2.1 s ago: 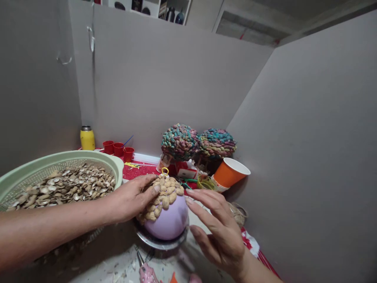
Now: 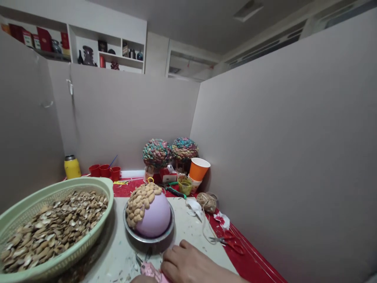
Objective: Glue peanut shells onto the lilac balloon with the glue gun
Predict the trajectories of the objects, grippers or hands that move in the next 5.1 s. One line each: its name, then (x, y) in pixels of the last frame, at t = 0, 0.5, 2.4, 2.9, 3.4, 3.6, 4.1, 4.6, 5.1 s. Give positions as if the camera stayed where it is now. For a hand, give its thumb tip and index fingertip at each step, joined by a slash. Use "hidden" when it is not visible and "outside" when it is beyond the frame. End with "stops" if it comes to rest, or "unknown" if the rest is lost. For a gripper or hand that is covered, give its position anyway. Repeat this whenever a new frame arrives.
pink glue gun: (153, 273) (211, 232) (181, 211) (181, 210) (179, 205) (183, 197) (186, 185) (199, 184) (189, 198)
translucent glue stick: hidden hidden hidden hidden hidden (128, 174) (131, 170) (136, 144) (159, 181)
multicolored shell-covered ball: (157, 153) (157, 153) (157, 153) (157, 153) (157, 153) (170, 165) (172, 170) stops
right hand: (168, 275)/(168, 273) (197, 247)/(198, 247) (171, 204)/(169, 201) (170, 206)/(169, 206) (169, 206)/(170, 211) (174, 197)/(171, 194) (180, 189)/(179, 190) (189, 181)/(185, 179) (185, 200)/(185, 212)

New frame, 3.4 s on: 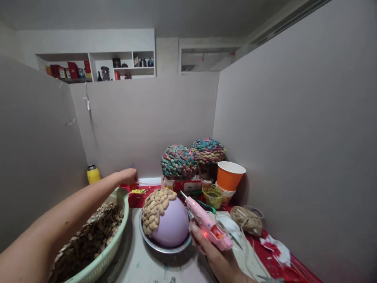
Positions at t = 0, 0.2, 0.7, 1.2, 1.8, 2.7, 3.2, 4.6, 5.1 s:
pink glue gun: (206, 222) (213, 213) (219, 197) (239, 195) (247, 228) (215, 221) (209, 222) (218, 221) (217, 218)
translucent glue stick: hidden (144, 183) (146, 179) (147, 152) (170, 201) (200, 253) outside hidden hidden
multicolored shell-covered ball: (179, 163) (190, 173) (192, 180) stops
left hand: (141, 182)/(142, 178) (140, 179)/(140, 176) (142, 169)/(141, 168) (128, 142)/(132, 140) (168, 196)/(167, 191) unknown
right hand: (190, 227)/(193, 233) (196, 215)/(193, 210) (204, 206)/(203, 206) (216, 196)/(210, 192) (210, 229)/(212, 244) (202, 233)/(203, 221) (199, 231)/(203, 230) (213, 223)/(214, 225) (212, 219)/(215, 225)

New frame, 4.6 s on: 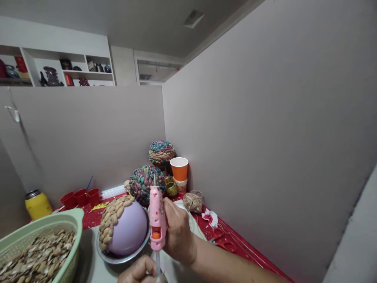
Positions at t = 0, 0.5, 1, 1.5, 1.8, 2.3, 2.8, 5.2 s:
pink glue gun: (157, 216) (157, 214) (151, 224) (150, 227) (150, 224) (150, 227) (148, 228) (144, 227)
translucent glue stick: hidden hidden (151, 276) (150, 281) (151, 280) (151, 282) outside (196, 261)
right hand: (156, 219)/(157, 221) (155, 216)/(158, 220) (154, 223)/(155, 228) (156, 223)/(156, 232) (153, 221)/(157, 230) (153, 222)/(155, 230) (152, 225)/(154, 232) (138, 249)/(130, 233)

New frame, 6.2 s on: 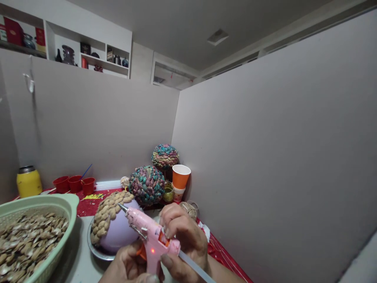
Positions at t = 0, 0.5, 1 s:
pink glue gun: (151, 234) (154, 232) (147, 225)
right hand: (166, 260)/(167, 243) (165, 253)/(169, 244) (156, 250)/(160, 221)

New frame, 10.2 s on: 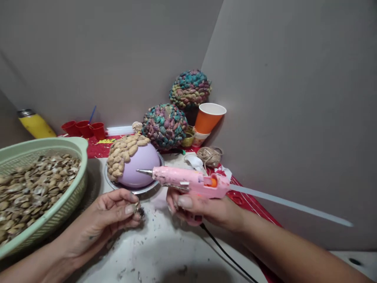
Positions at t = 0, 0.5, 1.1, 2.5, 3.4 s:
pink glue gun: (191, 183) (185, 197) (179, 210) (182, 230) (180, 230)
translucent glue stick: (289, 204) (262, 231) (241, 251) hidden hidden
peanut shell: (137, 208) (144, 219) (155, 224) (132, 211) (132, 212)
left hand: (136, 209)/(135, 203) (145, 219)/(143, 212) (155, 226)/(150, 221) (131, 212)/(127, 204) (133, 214)/(127, 204)

